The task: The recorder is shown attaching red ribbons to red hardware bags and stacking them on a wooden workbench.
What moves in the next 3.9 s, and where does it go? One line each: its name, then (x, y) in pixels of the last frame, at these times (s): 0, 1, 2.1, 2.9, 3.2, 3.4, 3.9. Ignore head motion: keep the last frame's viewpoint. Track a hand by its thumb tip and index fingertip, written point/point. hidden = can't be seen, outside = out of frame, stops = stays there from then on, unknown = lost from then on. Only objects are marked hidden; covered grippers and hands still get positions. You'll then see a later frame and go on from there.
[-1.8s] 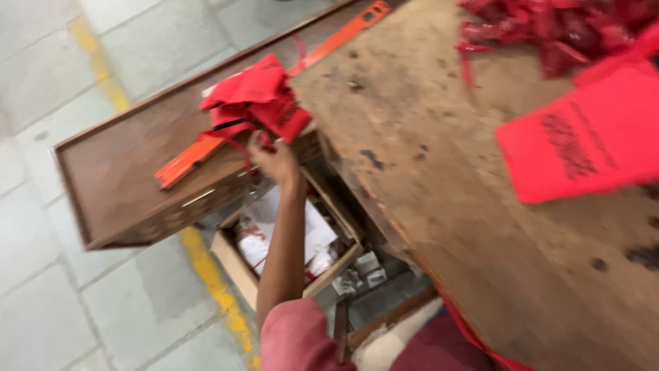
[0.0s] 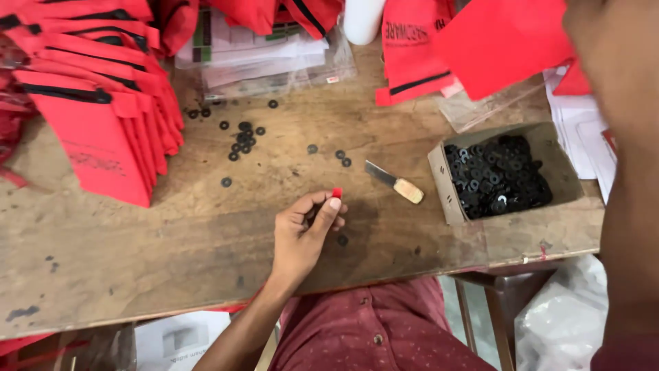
long red ribbon: (337, 194) (377, 249) (372, 261) (361, 249) (353, 261) (351, 264) (350, 266)
left hand: (333, 205)/(339, 200) (361, 261)/(345, 236) (350, 243)/(353, 229) (350, 244)/(350, 229) (353, 244)/(351, 228) (353, 245)/(352, 228) (343, 241)/(342, 234)

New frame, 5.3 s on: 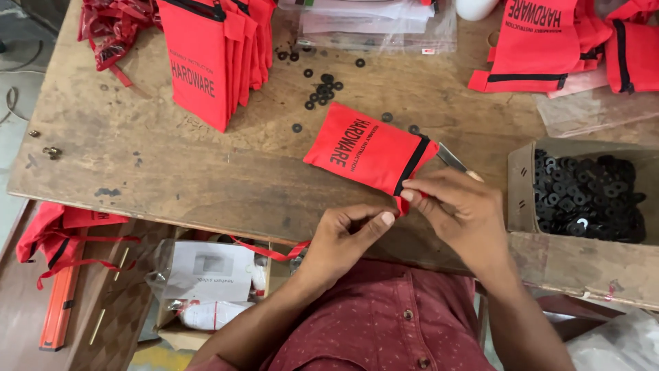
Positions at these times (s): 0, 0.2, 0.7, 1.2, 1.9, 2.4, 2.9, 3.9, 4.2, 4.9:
red zippered hardware bag: (369, 150) (366, 152) (376, 148) (412, 193) (393, 224) (429, 236) (373, 172) (415, 222) (442, 223) (397, 175)
long red ribbon: (399, 209) (394, 210) (390, 167) (435, 174) (434, 165) (447, 200) (445, 190) (441, 195) (453, 188) (462, 194)
left hand: (388, 220)/(397, 213) (383, 221)/(390, 221) (372, 177)/(391, 176) (397, 190)/(413, 195) (403, 155)/(420, 163) (433, 199)/(448, 198) (428, 217)/(447, 186) (424, 192)/(434, 194) (433, 194)/(445, 190) (440, 206)/(460, 198)
right hand: (411, 192)/(410, 177) (406, 193)/(403, 186) (400, 195)/(391, 192) (460, 172)/(469, 148) (457, 177)/(458, 171) (485, 192)/(463, 164) (441, 168)/(440, 157) (424, 197)/(453, 170) (467, 193)/(474, 187) (478, 218)/(471, 205)

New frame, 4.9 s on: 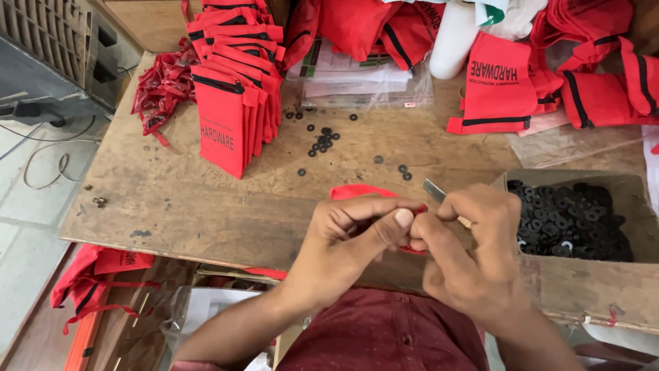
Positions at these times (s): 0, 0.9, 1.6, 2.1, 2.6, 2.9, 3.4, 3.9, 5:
red zippered hardware bag: (369, 198) (401, 221) (399, 210) (401, 222) (404, 217) (407, 226) (410, 226) (412, 94) (409, 121)
long red ribbon: (420, 210) (414, 212) (419, 222) (433, 251) (444, 242) (444, 258) (444, 262) (369, 191) (400, 208)
wooden-handled knife: (443, 198) (443, 198) (443, 198) (443, 198) (443, 198) (443, 198) (443, 198) (443, 198) (424, 246)
left hand: (401, 219)/(420, 214) (407, 225)/(410, 214) (409, 233)/(410, 219) (418, 242)/(426, 243) (423, 243)/(434, 240) (413, 234)/(416, 228) (412, 249)/(415, 242) (349, 251)/(360, 240) (384, 272)/(398, 234)
right hand: (439, 231)/(424, 217) (422, 222)/(433, 200) (431, 225)/(434, 210) (438, 237)/(443, 219) (449, 240)/(460, 230) (465, 264)/(457, 260) (445, 262)/(454, 230) (404, 128)/(387, 107) (443, 266)/(438, 245)

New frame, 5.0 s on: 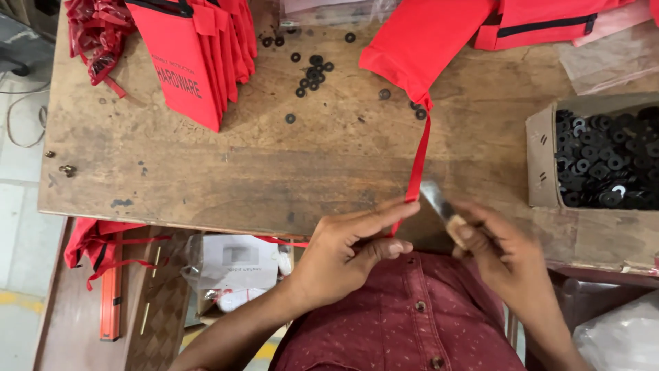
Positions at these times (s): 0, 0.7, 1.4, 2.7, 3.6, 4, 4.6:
long red ribbon: (417, 170) (432, 198) (425, 203) (433, 211) (389, 188) (380, 173) (377, 141)
wooden-handled knife: (446, 214) (417, 256) (440, 243) (443, 224) (503, 180) (469, 132) (468, 142)
left hand: (396, 248)/(415, 205) (416, 286)/(430, 202) (390, 236)/(412, 203) (427, 235)/(395, 222) (384, 211)/(390, 186) (391, 224)/(371, 153) (356, 145)/(367, 106)
right hand: (464, 227)/(459, 202) (446, 265)/(417, 245) (457, 246)/(425, 232) (443, 235)/(439, 234) (513, 206)/(518, 188) (439, 182)/(449, 150) (388, 211)/(393, 188)

